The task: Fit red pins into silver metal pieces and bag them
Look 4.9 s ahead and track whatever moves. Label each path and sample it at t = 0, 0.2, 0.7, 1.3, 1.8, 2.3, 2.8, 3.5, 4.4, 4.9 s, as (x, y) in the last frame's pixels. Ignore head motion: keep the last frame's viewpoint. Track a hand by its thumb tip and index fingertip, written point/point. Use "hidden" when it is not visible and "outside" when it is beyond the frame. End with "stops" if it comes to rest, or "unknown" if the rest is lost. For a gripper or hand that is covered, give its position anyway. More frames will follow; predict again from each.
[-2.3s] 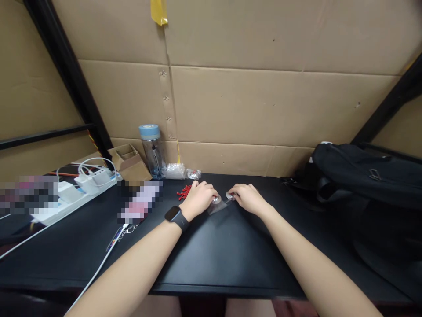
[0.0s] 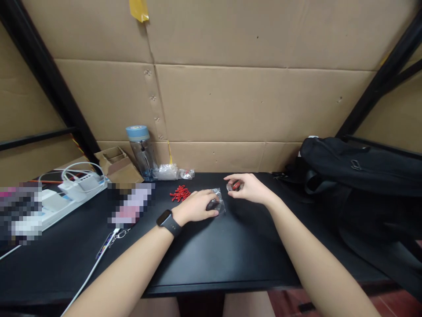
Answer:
small clear plastic bag: (218, 202) (217, 197) (216, 197) (216, 195) (216, 196) (216, 197) (215, 192) stops
silver disc with red pin: (229, 187) (226, 200) (225, 202) (219, 201) (218, 204) (218, 200) (218, 200) (217, 200) (218, 198) (218, 197)
silver disc with red pin: (231, 187) (228, 200) (227, 202) (222, 200) (220, 202) (220, 199) (220, 199) (219, 200) (220, 198) (220, 197)
left hand: (219, 213)/(221, 203) (220, 211)/(222, 199) (215, 210)/(219, 198) (220, 213)/(222, 197) (221, 214)/(222, 197) (221, 214)/(220, 194) (219, 200)/(220, 196) (219, 207)/(221, 194) (219, 207)/(222, 191) (219, 208)/(221, 188)
right hand: (231, 194)/(225, 183) (231, 207)/(227, 202) (228, 210)/(227, 207) (218, 208)/(220, 201) (224, 205)/(220, 201) (224, 202)/(222, 196) (222, 203)/(221, 200) (227, 200)/(223, 198) (220, 201)/(223, 195) (220, 199)/(221, 191)

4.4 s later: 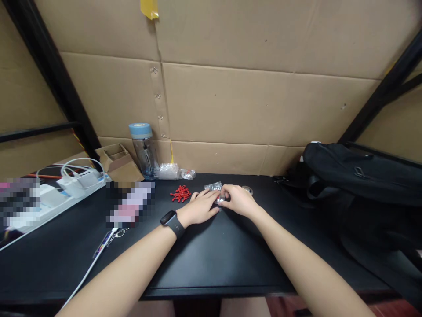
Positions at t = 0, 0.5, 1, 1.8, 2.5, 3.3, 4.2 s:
silver disc with red pin: (219, 200) (219, 198) (217, 196) (215, 191) (218, 187) hidden hidden
silver disc with red pin: (221, 200) (221, 198) (219, 196) (217, 191) (220, 188) hidden hidden
left hand: (220, 209)/(223, 193) (220, 209)/(222, 190) (217, 210)/(218, 189) (211, 201)/(212, 198) (213, 191)/(213, 194) (214, 193)/(216, 192) (210, 191)/(211, 187)
right hand: (221, 203)/(224, 197) (221, 200)/(222, 193) (218, 195)/(221, 190) (223, 194)/(223, 194) (225, 185)/(228, 187) (225, 202)/(217, 194) (220, 201)/(214, 196)

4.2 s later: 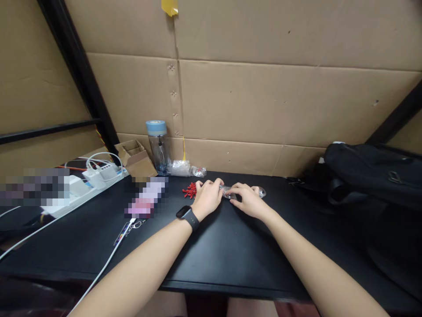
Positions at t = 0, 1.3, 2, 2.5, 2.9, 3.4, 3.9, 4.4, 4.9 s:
small clear plastic bag: (228, 192) (221, 181) (216, 173) stops
silver metal disc: (260, 191) (260, 191) (258, 190) (257, 189) (257, 190) (259, 186) (246, 189) (242, 192) (238, 192)
left hand: (222, 189)/(223, 186) (211, 186)/(214, 181) (207, 196)/(205, 193) (204, 190)/(207, 192) (200, 197)/(205, 189) (200, 187)/(201, 192) (203, 188)/(202, 190) (198, 187)/(200, 191) (204, 178)/(208, 177)
right hand: (232, 200)/(226, 195) (226, 185)/(221, 186) (242, 191)/(238, 181) (258, 196)/(254, 185) (259, 197)/(255, 184) (259, 193)/(256, 181) (247, 197)/(244, 184) (243, 200)/(239, 188) (239, 199)/(234, 188)

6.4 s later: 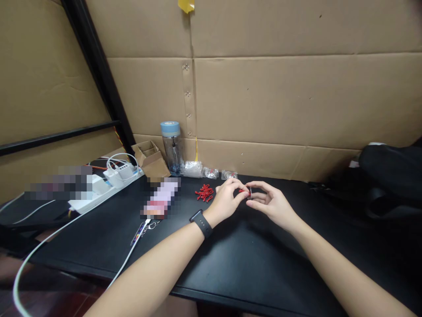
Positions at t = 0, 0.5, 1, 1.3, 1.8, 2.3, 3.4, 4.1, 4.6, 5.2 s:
silver metal disc: (250, 192) (251, 192) (251, 193) (248, 194) (248, 200) (252, 203) (246, 199) (251, 192) stops
red pin: (243, 190) (244, 191) (244, 193) (245, 191) (250, 197) (253, 197) (250, 195) (249, 188) stops
silver metal disc: hidden hidden hidden hidden hidden hidden hidden hidden (275, 197) (272, 187)
red pin: hidden hidden hidden hidden hidden hidden hidden hidden (210, 192) (232, 190)
left hand: (248, 193)/(249, 194) (248, 192)/(248, 193) (248, 195)/(249, 195) (247, 192)/(248, 192) (247, 193)/(249, 190) (248, 210)/(249, 202) (248, 201)/(248, 193) (217, 201)/(218, 202) (212, 197)/(211, 196) (229, 191)/(231, 193)
right hand: (249, 203)/(248, 186) (250, 202)/(251, 185) (249, 202)/(252, 191) (251, 195)/(249, 194) (252, 200)/(252, 201) (256, 196)/(255, 198) (255, 193)/(255, 195) (269, 194)/(268, 187) (278, 201)/(273, 194) (273, 194)/(269, 187)

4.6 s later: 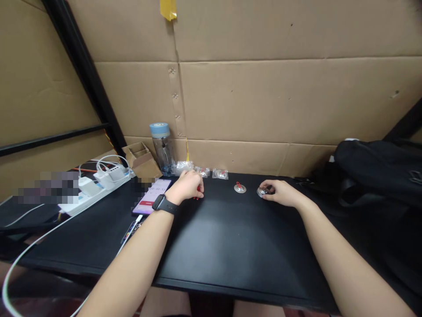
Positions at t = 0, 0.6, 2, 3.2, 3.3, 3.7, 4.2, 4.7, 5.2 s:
red pin: (238, 184) (238, 184) hidden hidden hidden (238, 182) (244, 195) (244, 195) (241, 187)
silver metal disc: (262, 192) (258, 183) (235, 190) (230, 203) (229, 206) (226, 200) (225, 199) (227, 196) (226, 193)
red pin: (200, 189) (220, 187) (232, 189) (233, 200) (233, 202) hidden hidden hidden hidden
left hand: (202, 195)/(201, 194) (218, 188)/(220, 189) (232, 190)/(232, 192) (235, 203)/(233, 203) (233, 203)/(231, 203) (224, 194)/(224, 200) (223, 195)/(223, 200) (222, 191)/(222, 195) (223, 190)/(223, 191)
right hand: (265, 196)/(261, 190) (259, 189)/(256, 183) (234, 194)/(236, 190) (236, 196)/(236, 201) (238, 194)/(236, 194) (249, 191)/(238, 187) (244, 194)/(238, 197) (243, 193)/(241, 195) (241, 187)/(240, 189)

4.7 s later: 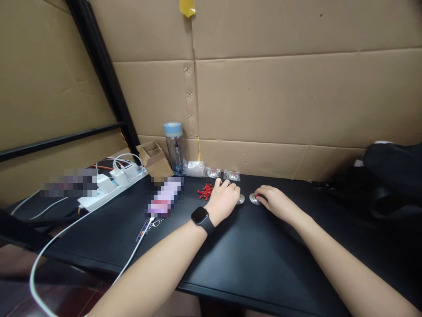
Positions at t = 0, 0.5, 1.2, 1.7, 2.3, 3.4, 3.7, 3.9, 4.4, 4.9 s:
silver metal disc: (255, 199) (251, 194) (249, 189) (248, 195) (249, 195) (251, 196) (252, 195) (252, 196) (253, 194) (258, 190)
red pin: (258, 198) (256, 190) (253, 189) (254, 192) (254, 196) (257, 195) (257, 194) (258, 195) (259, 193) (264, 190)
silver metal disc: (241, 199) (240, 196) (243, 190) (247, 196) (248, 196) (250, 197) (251, 196) (251, 197) (252, 195) (257, 191)
red pin: hidden hidden (240, 189) (242, 194) hidden (247, 199) (247, 198) (247, 199) (247, 197) (253, 193)
small clear plastic bag: hidden hidden hidden hidden hidden (193, 167) (194, 169) (194, 169) (215, 167) (237, 190)
left hand: (235, 193)/(236, 198) (237, 193)/(237, 194) (246, 189)/(245, 192) (244, 193)/(244, 195) (245, 195)/(244, 197) (207, 180)/(204, 176) (208, 181)/(205, 177) (208, 180)/(204, 176) (219, 174)/(221, 164) (233, 190)/(241, 188)
right hand: (257, 196)/(255, 199) (256, 190)/(255, 192) (252, 189)/(252, 190) (250, 193)/(246, 186) (248, 201)/(246, 189) (250, 201)/(249, 192) (250, 201)/(249, 192) (251, 201)/(249, 193) (252, 200)/(250, 190) (256, 195)/(255, 186)

